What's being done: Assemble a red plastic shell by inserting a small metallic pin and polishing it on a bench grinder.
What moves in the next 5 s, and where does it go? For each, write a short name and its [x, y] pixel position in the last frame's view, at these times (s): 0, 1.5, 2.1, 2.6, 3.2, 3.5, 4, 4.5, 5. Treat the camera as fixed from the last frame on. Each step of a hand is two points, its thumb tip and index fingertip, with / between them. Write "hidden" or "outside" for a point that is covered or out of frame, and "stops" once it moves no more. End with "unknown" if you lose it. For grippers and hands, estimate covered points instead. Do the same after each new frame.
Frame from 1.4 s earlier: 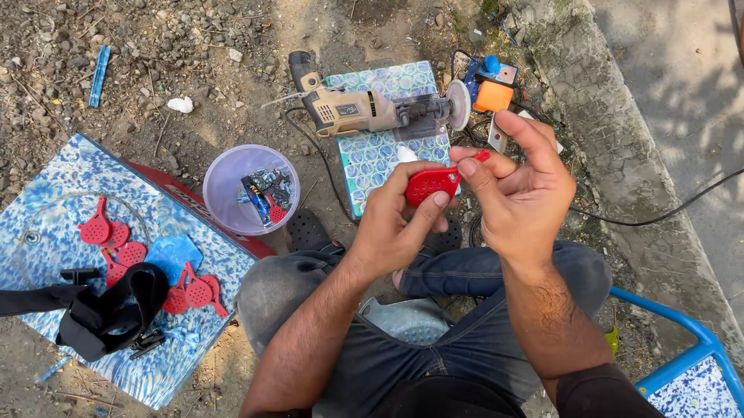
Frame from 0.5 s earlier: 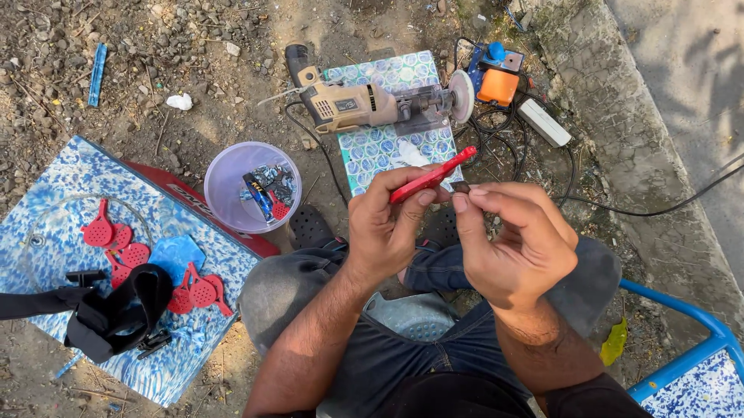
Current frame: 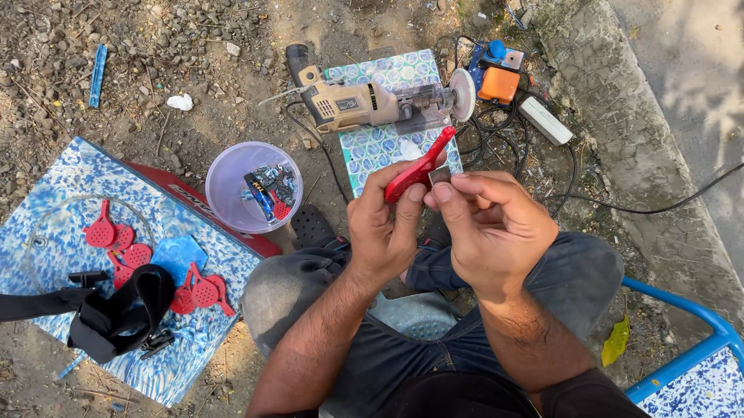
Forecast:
red plastic mini paddle racket: [418, 171] [422, 169] [442, 169] [445, 181] [425, 172] [430, 177] [441, 189] [437, 194] [432, 196]
small metal blade: [441, 178] [489, 136] [507, 115] [499, 123] [476, 178] [455, 195] [506, 140] [494, 169] [484, 182]
left hand: [419, 187]/[414, 163] [411, 185]/[414, 157] [431, 190]/[431, 161] [448, 206]/[432, 154] [417, 179]/[426, 157] [419, 183]/[430, 160] [426, 192]/[445, 169] [421, 191]/[442, 170] [414, 188]/[437, 175]
right hand: [445, 188]/[458, 176] [478, 148]/[493, 147] [480, 143]/[510, 104] [471, 157]/[506, 113] [482, 182]/[494, 167] [463, 193]/[468, 187] [507, 150]/[521, 152] [510, 170]/[521, 161] [501, 181]/[515, 165]

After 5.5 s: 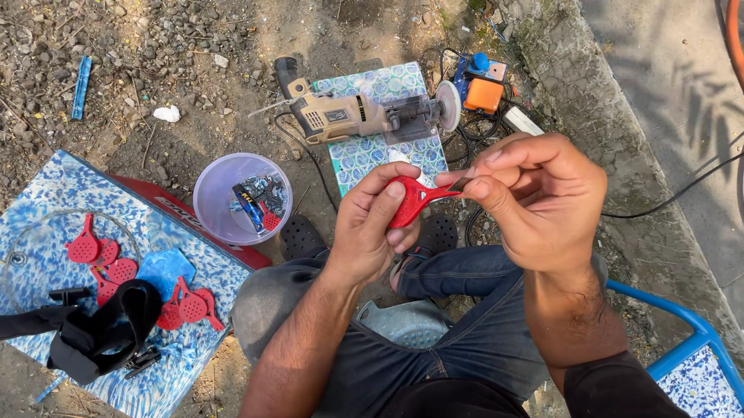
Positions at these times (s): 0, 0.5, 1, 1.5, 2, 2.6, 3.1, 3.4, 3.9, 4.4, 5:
red plastic mini paddle racket: [415, 199] [413, 199] [412, 199] [407, 197] [407, 198] [412, 215] [443, 246] [448, 210] [445, 205] [441, 214] [425, 188]
small metal blade: [459, 183] [454, 183] [448, 188] [463, 184] [468, 174] [523, 135] [521, 182] [499, 164] [515, 150] [510, 154] [501, 165]
left hand: [395, 187]/[414, 174] [393, 187]/[413, 176] [393, 184]/[411, 176] [384, 183]/[400, 172] [388, 186]/[403, 173] [391, 213]/[393, 193] [430, 260]/[417, 231] [449, 224]/[431, 201] [426, 214]/[429, 200] [434, 218]/[443, 190] [423, 202]/[417, 178]
right hand: [481, 180]/[498, 166] [476, 181]/[503, 166] [467, 182]/[500, 164] [483, 173]/[516, 157] [479, 172]/[510, 156] [534, 138]/[555, 132] [543, 198]/[533, 172] [477, 209]/[512, 147] [493, 178]/[523, 134] [487, 179]/[518, 138] [509, 174]/[512, 166]

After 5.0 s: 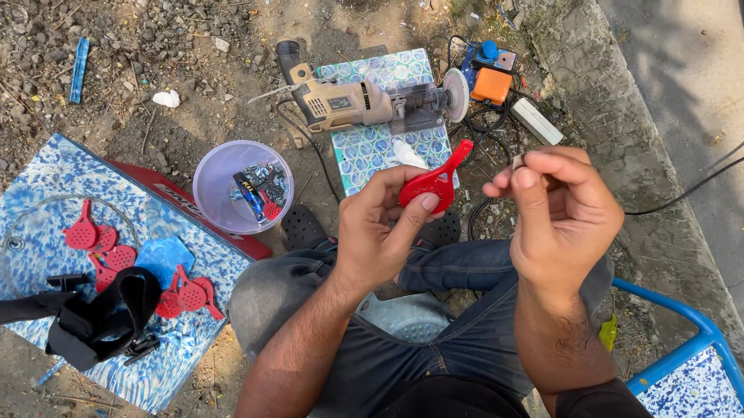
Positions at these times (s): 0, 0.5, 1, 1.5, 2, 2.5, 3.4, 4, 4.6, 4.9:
small metal blade: [517, 164] [501, 177] [486, 190] [456, 194] [455, 192] [454, 191] [445, 190] [437, 193] [437, 195] [436, 199]
right hand: [525, 174]/[529, 165] [444, 227]/[434, 186] [485, 200]/[503, 174] [456, 192]/[472, 198] [455, 194]/[469, 200] [453, 202]/[468, 196] [444, 195]/[458, 201] [436, 199]/[450, 207] [440, 197]/[451, 205] [444, 203]/[452, 204]

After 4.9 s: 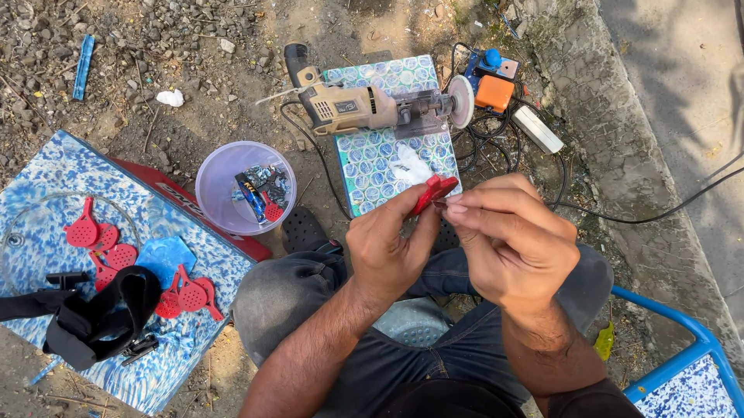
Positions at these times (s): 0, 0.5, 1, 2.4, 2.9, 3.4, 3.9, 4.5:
red plastic mini paddle racket: [432, 193] [440, 193] [454, 218] [436, 181] [428, 189] [422, 188] [429, 202] [423, 214]
small metal blade: [442, 202] [468, 195] [543, 207] [500, 184] [507, 141] [501, 147] [483, 197] [460, 190]
left hand: [436, 204]/[425, 184] [444, 210]/[434, 186] [457, 238]/[449, 206] [438, 197]/[433, 160] [413, 180]/[437, 164] [407, 173]/[430, 168] [412, 179]/[434, 185] [411, 180]/[432, 196]
right hand: [449, 206]/[459, 207] [464, 204]/[481, 203] [538, 215]/[559, 219] [505, 198]/[524, 184] [498, 156]/[510, 154] [505, 154]/[515, 141] [494, 197]/[500, 190] [474, 193]/[469, 185]

